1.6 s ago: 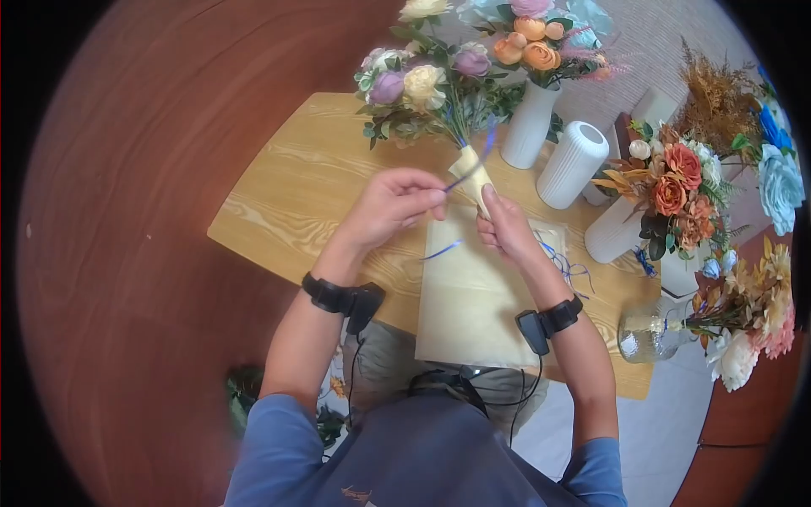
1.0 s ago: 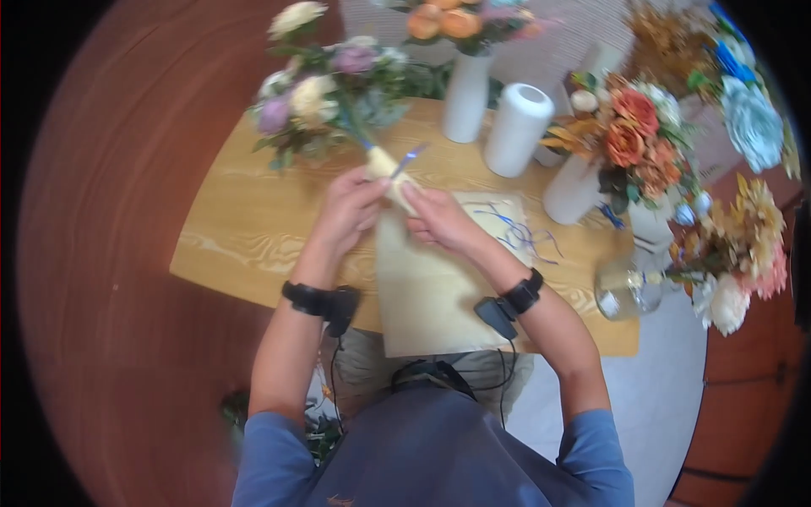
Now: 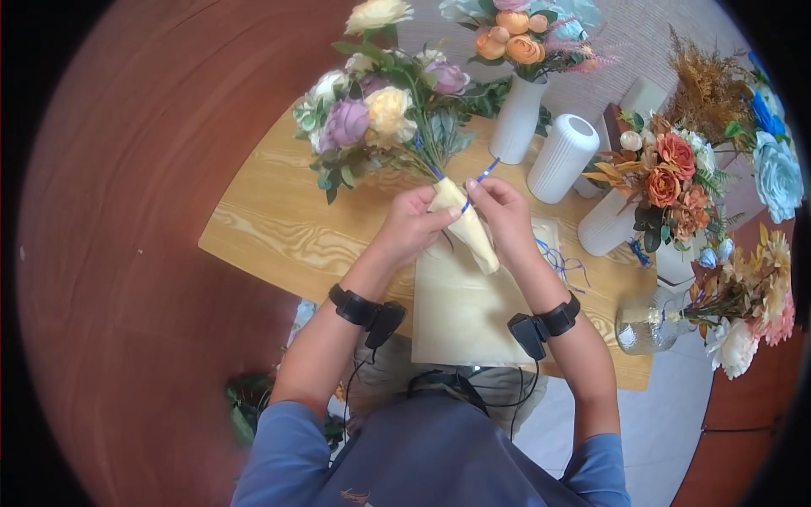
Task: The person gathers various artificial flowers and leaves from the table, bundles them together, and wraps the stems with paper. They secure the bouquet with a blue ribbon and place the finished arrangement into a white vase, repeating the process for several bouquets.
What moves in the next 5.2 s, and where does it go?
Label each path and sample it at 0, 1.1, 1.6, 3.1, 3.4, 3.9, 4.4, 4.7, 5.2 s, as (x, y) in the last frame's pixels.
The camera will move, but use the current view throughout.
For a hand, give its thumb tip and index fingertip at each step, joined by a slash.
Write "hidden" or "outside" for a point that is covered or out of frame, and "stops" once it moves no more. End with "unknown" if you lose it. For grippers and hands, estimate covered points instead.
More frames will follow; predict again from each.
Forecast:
paper-wrapped bouquet of purple, cream and pink flowers: (393, 124) (384, 124) (381, 125) (412, 117) (411, 119) (409, 122) (412, 116) (416, 117) (421, 113)
blue ribbon: (468, 203) (466, 214) (459, 205) (448, 202) (457, 201) (463, 204) (462, 211) (465, 211) (469, 211)
left hand: (460, 206)/(462, 197) (462, 211)/(463, 202) (452, 203)/(456, 197) (444, 214)/(440, 216) (446, 211)/(439, 218) (451, 214)/(445, 217) (449, 221)/(448, 219) unknown
right hand: (471, 185)/(467, 191) (464, 186)/(455, 196) (451, 210)/(448, 209) (464, 195)/(457, 215) (464, 198)/(457, 219) (469, 197)/(455, 218) (475, 195)/(461, 212) (480, 197)/(464, 213) (487, 199)/(474, 214)

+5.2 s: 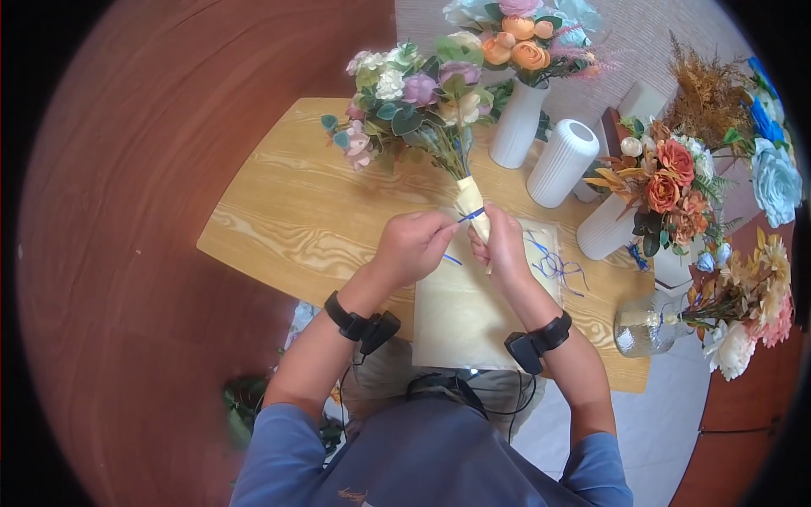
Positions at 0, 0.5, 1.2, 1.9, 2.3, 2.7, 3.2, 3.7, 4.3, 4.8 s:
paper-wrapped bouquet of purple, cream and pink flowers: (424, 117) (415, 119) (356, 122) (377, 133) (354, 168) (357, 156) (392, 128) (385, 129) (384, 129) (365, 127)
blue ribbon: (471, 215) (466, 216) (453, 229) (457, 211) (433, 223) (442, 218) (480, 189) (454, 201) stops
left hand: (455, 228)/(452, 228) (447, 232)/(443, 232) (427, 214)/(426, 214) (429, 219)/(425, 213) (469, 201)/(460, 196) (467, 162)/(462, 178) (459, 175)/(466, 195) (444, 210)/(445, 221) (448, 222)/(443, 235) (437, 218)/(437, 230)
right hand: (489, 203)/(476, 218) (485, 202)/(475, 216) (456, 209)/(441, 218) (467, 199)/(458, 204) (440, 217)/(441, 215) (450, 208)/(452, 210) (471, 190)/(473, 198) (467, 189)/(468, 200) (469, 184)/(468, 200) (477, 177)/(459, 194)

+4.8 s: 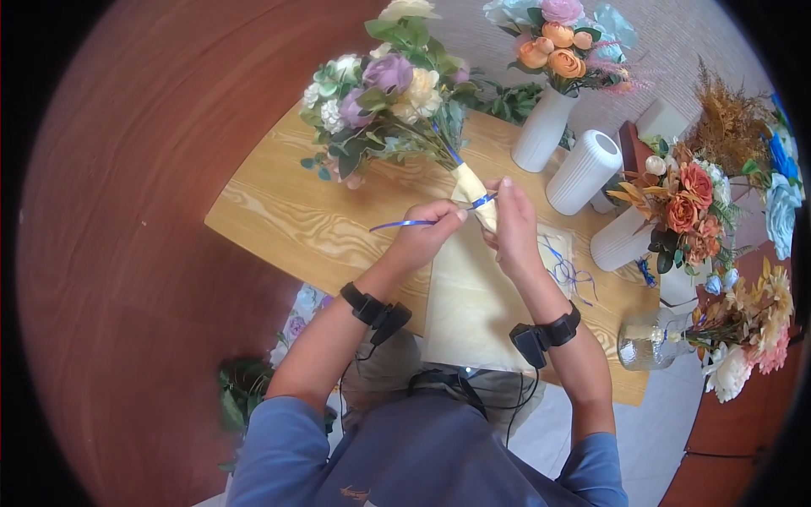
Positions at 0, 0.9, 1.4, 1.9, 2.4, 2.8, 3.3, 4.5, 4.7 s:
paper-wrapped bouquet of purple, cream and pink flowers: (399, 114) (365, 122) (377, 125) (389, 154) (392, 156) (393, 152) (409, 127) (411, 114) (413, 114)
blue ribbon: (480, 202) (468, 222) (469, 215) (471, 223) (533, 212) (476, 218) (489, 210) (481, 201) (481, 201)
left hand: (462, 214)/(461, 226) (464, 216)/(468, 214) (457, 205)/(459, 186) (498, 191)/(485, 183) (518, 193)/(505, 200) (506, 169)/(500, 182) (502, 173)/(494, 184) (471, 203)/(452, 206) (471, 209)/(456, 214)
right hand: (508, 178)/(487, 192) (480, 196)/(463, 210) (477, 204)/(467, 206) (471, 215)/(472, 217) (469, 214)/(469, 214) (480, 210)/(487, 207) (482, 215)/(484, 202) (467, 208)/(474, 200) (468, 208)/(472, 199)

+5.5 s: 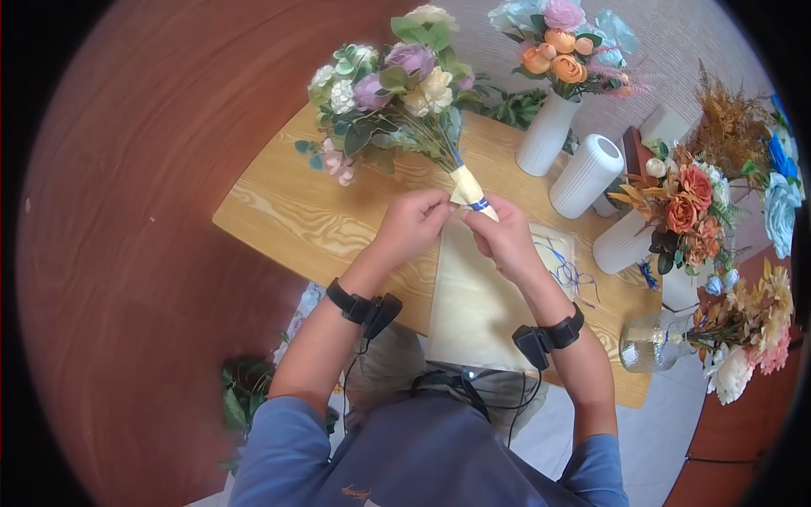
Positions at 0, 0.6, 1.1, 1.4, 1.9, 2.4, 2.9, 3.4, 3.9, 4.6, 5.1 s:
paper-wrapped bouquet of purple, cream and pink flowers: (403, 112) (380, 118) (388, 129) (386, 130) (412, 137) (415, 134) (412, 136) (422, 163) (423, 163) (429, 165) (433, 161)
blue ribbon: (478, 204) (470, 214) (461, 215) (451, 222) (441, 236) (438, 229) (433, 234) (434, 239) (438, 239) (447, 239) (446, 240)
left hand: (451, 207)/(449, 212) (446, 207)/(451, 184) (455, 199)/(461, 197) (447, 207)/(451, 203) (439, 222)/(437, 221) (428, 221)/(412, 223) (425, 221)/(410, 223) (428, 231)/(418, 232) (432, 229)/(423, 231) (443, 233)/(427, 238) (445, 243)/(444, 238)
right hand: (466, 213)/(462, 207) (454, 222)/(449, 214) (453, 224)/(453, 207) (446, 233)/(449, 220) (455, 239)/(453, 236) (437, 237)/(437, 231) (431, 241)/(433, 234) (448, 239)/(447, 237) (437, 252)/(436, 244) (453, 245)/(451, 244) (454, 243)/(453, 239)

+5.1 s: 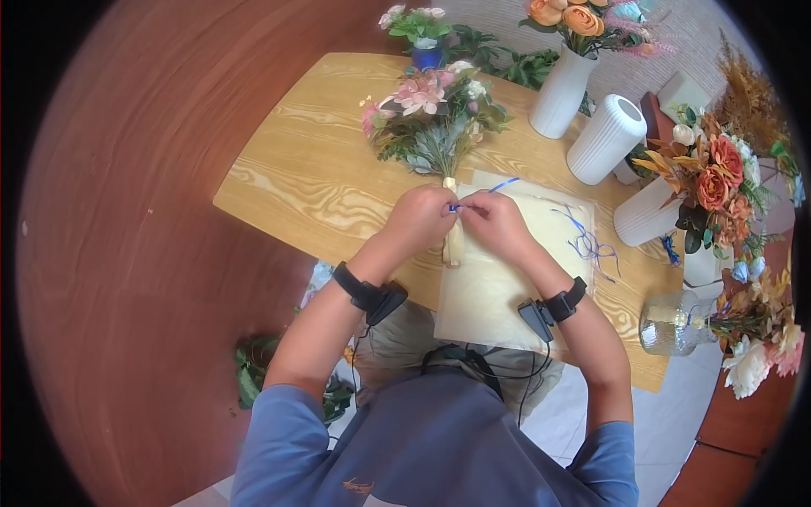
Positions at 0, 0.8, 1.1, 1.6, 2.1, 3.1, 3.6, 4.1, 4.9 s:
blue ribbon: (455, 208) (465, 194) (467, 185) (465, 178) (462, 191) (458, 202) (459, 203) (458, 203) (467, 196)
left hand: (453, 211)/(452, 206) (460, 215)/(461, 212) (454, 217)/(456, 213) (456, 218)/(457, 213) (454, 209)/(458, 204) (451, 204)/(455, 197) (454, 206)/(453, 201) (456, 205)/(461, 190) (462, 204)/(472, 186)
right hand: (464, 211)/(462, 207) (474, 185)/(469, 171) (469, 185)/(467, 177) (462, 179)/(459, 174) (470, 180)/(468, 181) (465, 202)/(465, 203) (466, 203)/(466, 204) (468, 198)/(467, 203) (468, 196)/(467, 200)

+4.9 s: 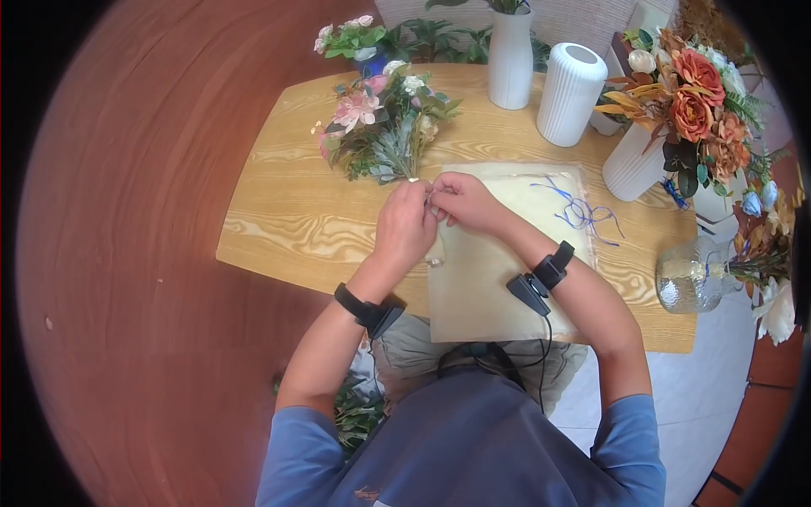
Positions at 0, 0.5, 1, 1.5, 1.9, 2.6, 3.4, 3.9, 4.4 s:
left hand: (425, 207)/(429, 188) (421, 209)/(426, 198) (413, 212)/(412, 210) (424, 212)/(423, 204) (426, 208)/(423, 206) (427, 206)/(430, 199) (429, 217)/(429, 214) (428, 210)/(429, 207) (426, 208)/(431, 204)

